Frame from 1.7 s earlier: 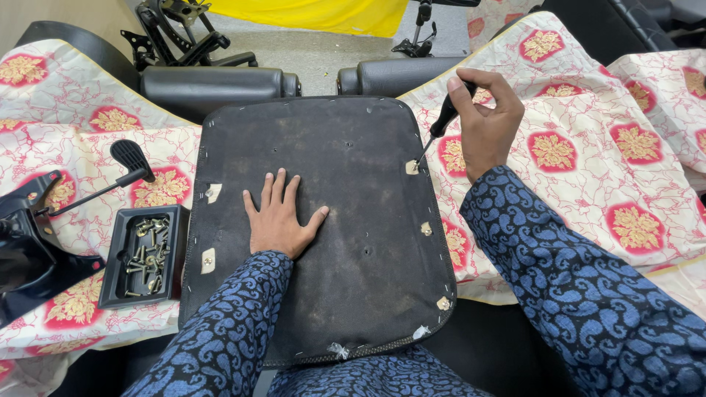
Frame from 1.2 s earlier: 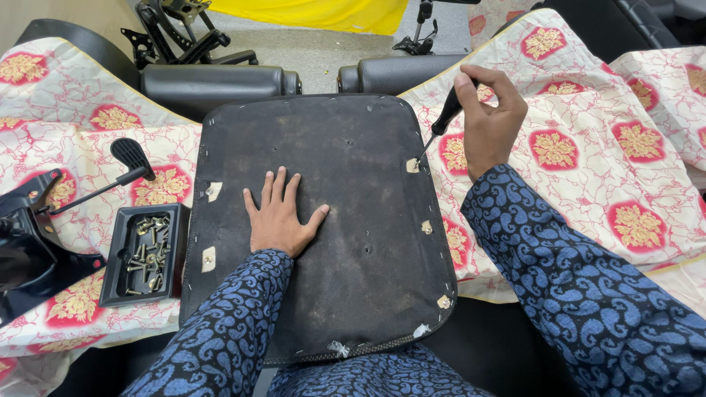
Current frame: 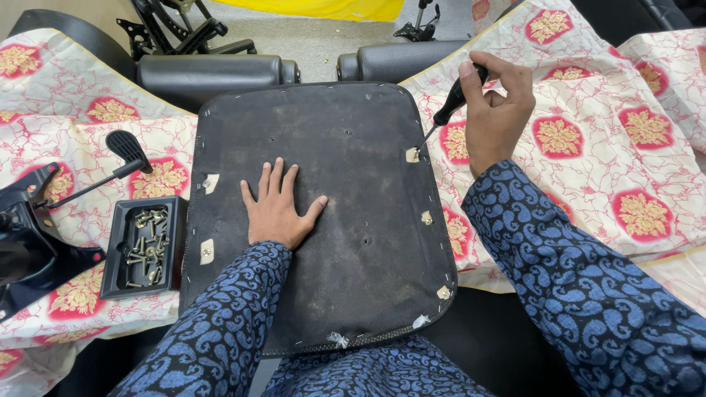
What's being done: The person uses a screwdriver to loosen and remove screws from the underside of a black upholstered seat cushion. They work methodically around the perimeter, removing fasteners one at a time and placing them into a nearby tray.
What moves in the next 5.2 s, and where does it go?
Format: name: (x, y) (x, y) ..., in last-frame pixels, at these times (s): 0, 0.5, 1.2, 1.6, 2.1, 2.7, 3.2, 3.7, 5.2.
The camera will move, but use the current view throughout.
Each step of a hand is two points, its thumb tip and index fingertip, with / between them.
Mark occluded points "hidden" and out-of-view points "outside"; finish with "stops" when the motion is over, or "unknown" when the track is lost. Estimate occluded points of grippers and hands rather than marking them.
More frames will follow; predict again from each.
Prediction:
large black-handled screwdriver: (448, 109) (447, 110) (447, 109) (453, 112) (484, 140) (451, 180) hidden hidden (439, 144)
right hand: (466, 69)/(471, 57) (467, 69)/(471, 57) (475, 75)/(473, 52) (476, 76)/(488, 56) (535, 155)/(527, 156) (457, 211)/(471, 207) (421, 155)/(433, 148) (416, 154)/(412, 152) (413, 168)/(422, 158)

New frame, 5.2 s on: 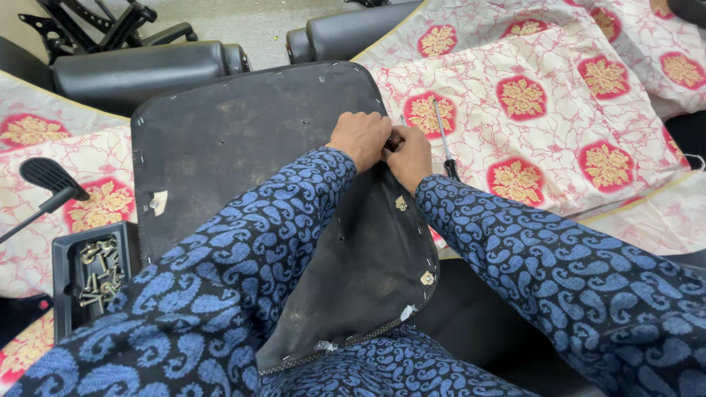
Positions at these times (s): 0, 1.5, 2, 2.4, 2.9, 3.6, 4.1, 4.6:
left hand: (380, 145)/(380, 132) (388, 142)/(379, 143) (378, 144)/(371, 140) (364, 115)/(354, 137) (254, 161)/(255, 166) (83, 254)/(85, 260) (117, 238)/(88, 238) (313, 202)/(281, 168)

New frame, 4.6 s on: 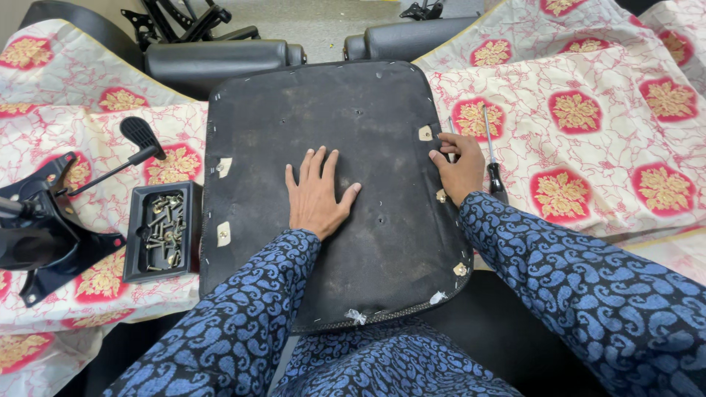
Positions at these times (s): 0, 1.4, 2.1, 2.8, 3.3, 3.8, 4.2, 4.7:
large black-handled screwdriver: (452, 154) (496, 151) (482, 163) (488, 165) (480, 163) stops
left hand: (355, 185)/(331, 151) (364, 185)/(340, 154) (438, 226)/(439, 191) stops
right hand: (433, 154)/(442, 136) (516, 129)/(553, 109) (476, 144)/(514, 107) (484, 148)/(523, 116) (490, 129)/(501, 113) (495, 131)/(495, 114) (477, 133)/(487, 115) (487, 122)/(497, 103)

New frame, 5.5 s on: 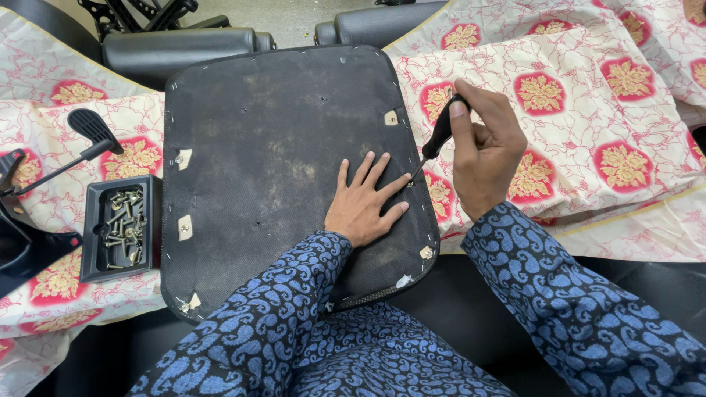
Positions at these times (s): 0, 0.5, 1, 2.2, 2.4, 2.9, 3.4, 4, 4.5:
right hand: (458, 106)/(458, 84) (452, 109)/(457, 90) (446, 104)/(452, 89) (456, 113)/(452, 93) (445, 100)/(451, 88) (455, 103)/(458, 92) (461, 103)/(455, 93) (468, 99)/(465, 86) (459, 98)/(451, 85)

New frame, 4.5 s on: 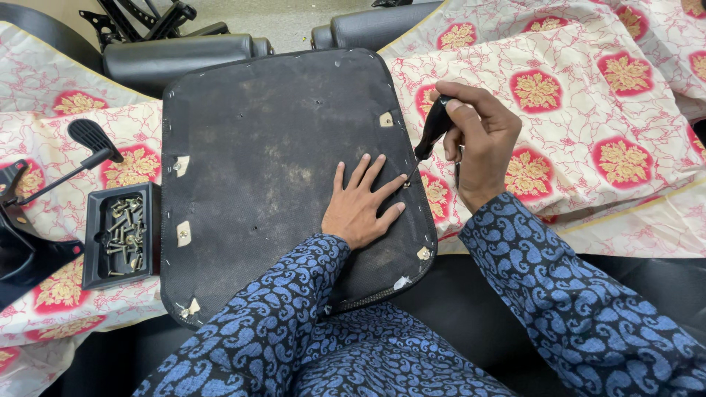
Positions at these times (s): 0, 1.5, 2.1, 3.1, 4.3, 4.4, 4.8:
right hand: (449, 99)/(441, 86) (436, 93)/(439, 82) (439, 93)/(441, 79) (451, 91)/(454, 83) (444, 92)/(450, 83) (440, 96)/(447, 82) (452, 94)/(454, 83)

